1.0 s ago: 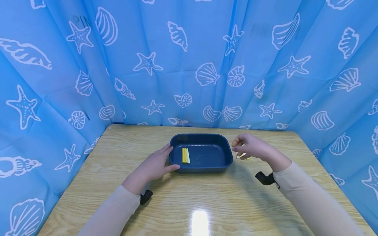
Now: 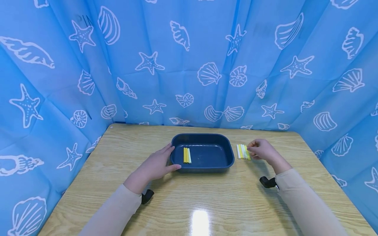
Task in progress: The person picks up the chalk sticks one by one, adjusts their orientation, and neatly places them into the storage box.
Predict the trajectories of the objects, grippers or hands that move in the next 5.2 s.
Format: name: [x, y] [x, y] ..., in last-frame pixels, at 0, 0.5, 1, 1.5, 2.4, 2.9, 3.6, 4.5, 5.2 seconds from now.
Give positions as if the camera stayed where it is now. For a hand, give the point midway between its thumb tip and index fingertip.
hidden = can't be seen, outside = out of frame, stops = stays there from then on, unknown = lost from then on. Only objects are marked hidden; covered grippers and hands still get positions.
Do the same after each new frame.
yellow chalk stick: [247, 152] [247, 152] [248, 153] [249, 153] [255, 152] [253, 147] [243, 139] [219, 137] [204, 140]
right hand: [247, 149] [248, 151] [247, 151] [248, 152] [253, 150] [251, 145] [241, 137] [217, 134] [202, 138]

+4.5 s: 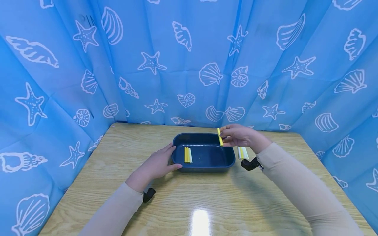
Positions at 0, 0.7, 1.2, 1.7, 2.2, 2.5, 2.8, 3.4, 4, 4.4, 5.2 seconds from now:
yellow chalk stick: [220, 137] [205, 139] [199, 144] [195, 150] [194, 154] stops
right hand: [218, 134] [203, 138] [197, 142] [193, 150] [191, 154] [191, 154] [194, 151] [205, 147] [219, 148] [227, 149] [247, 148]

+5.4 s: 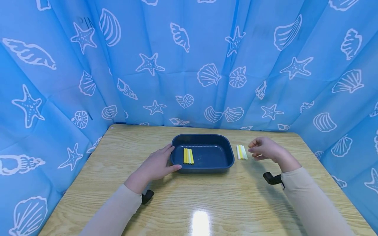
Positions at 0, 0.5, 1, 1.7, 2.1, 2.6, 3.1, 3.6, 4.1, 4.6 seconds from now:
pale green chalk stick: [245, 152] [245, 152] [245, 152] [245, 153] [247, 153] [249, 153] [251, 146] [246, 138] [234, 135] [219, 136]
right hand: [248, 149] [247, 152] [244, 151] [245, 151] [245, 152] [247, 150] [249, 143] [243, 136] [232, 133] [217, 132]

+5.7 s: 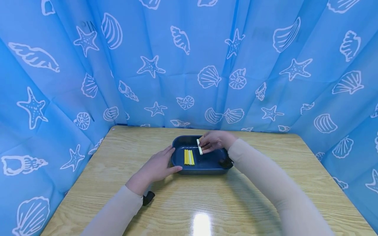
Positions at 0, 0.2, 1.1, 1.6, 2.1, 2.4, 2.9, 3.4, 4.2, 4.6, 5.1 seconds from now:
pale green chalk stick: [200, 146] [198, 149] [196, 154] [194, 157] stops
right hand: [198, 144] [197, 146] [194, 153] [193, 156] [199, 147] [205, 145] [214, 145] [224, 145] [236, 147] [241, 149] [244, 150]

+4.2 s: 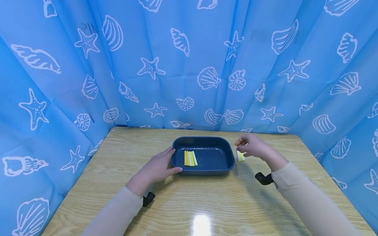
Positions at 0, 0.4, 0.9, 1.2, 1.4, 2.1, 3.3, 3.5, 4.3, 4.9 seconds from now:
white chalk stick: [243, 157] [243, 157] [243, 157] [243, 157] [242, 154] [243, 154] [243, 145] [240, 143] [223, 138] [211, 142]
right hand: [236, 148] [240, 149] [244, 151] [243, 151] [242, 152] [243, 152] [242, 143] [238, 141] [221, 136] [209, 141]

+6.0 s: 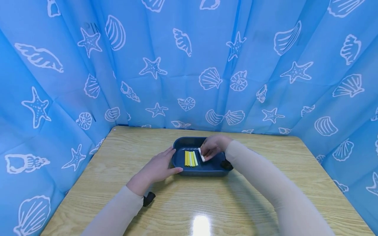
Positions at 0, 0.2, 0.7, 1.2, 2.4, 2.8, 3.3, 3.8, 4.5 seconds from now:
right hand: [199, 154] [198, 155] [197, 157] [202, 150] [224, 152] [231, 152] [238, 152] stops

